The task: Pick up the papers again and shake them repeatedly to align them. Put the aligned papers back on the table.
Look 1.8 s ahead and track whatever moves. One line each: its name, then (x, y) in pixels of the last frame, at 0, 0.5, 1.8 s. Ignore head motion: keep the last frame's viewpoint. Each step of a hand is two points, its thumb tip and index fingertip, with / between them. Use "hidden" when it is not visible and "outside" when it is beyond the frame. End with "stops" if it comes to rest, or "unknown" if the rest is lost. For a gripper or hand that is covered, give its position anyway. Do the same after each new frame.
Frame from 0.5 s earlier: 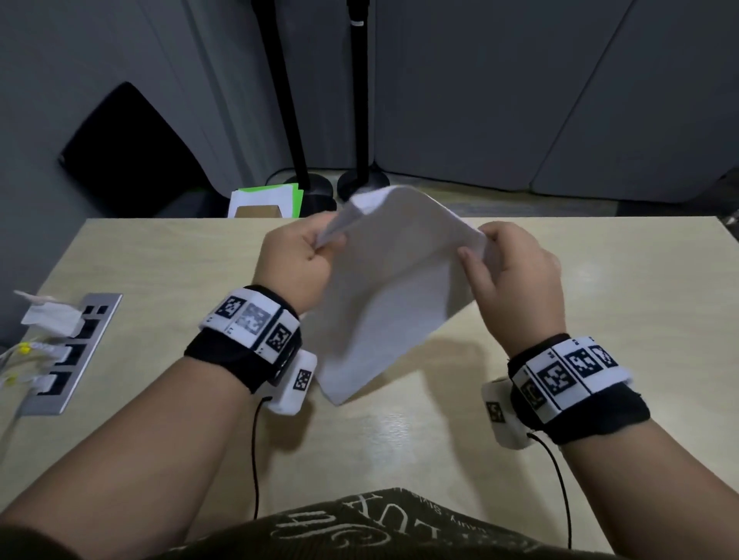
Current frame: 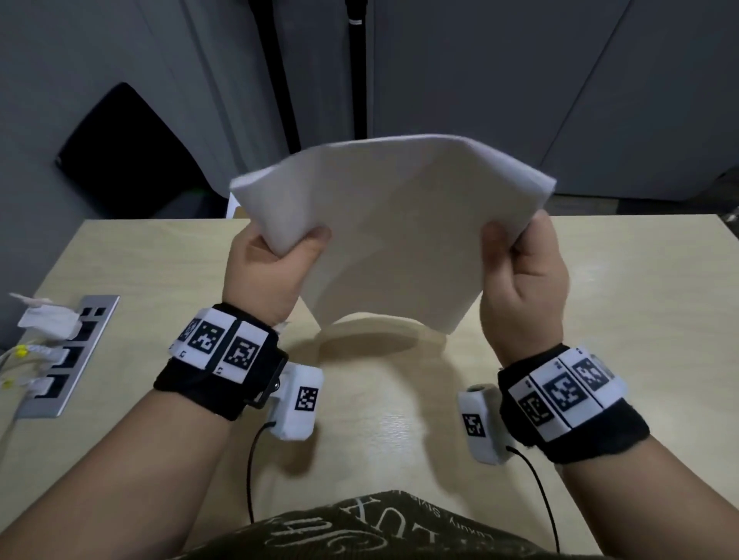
stack of white papers: (390, 234) (383, 264) (220, 343)
left hand: (328, 231)/(318, 232) (335, 275)/(327, 276) (153, 339)/(160, 339)
right hand: (492, 226)/(487, 216) (442, 274)/(435, 272) (280, 343)/(285, 363)

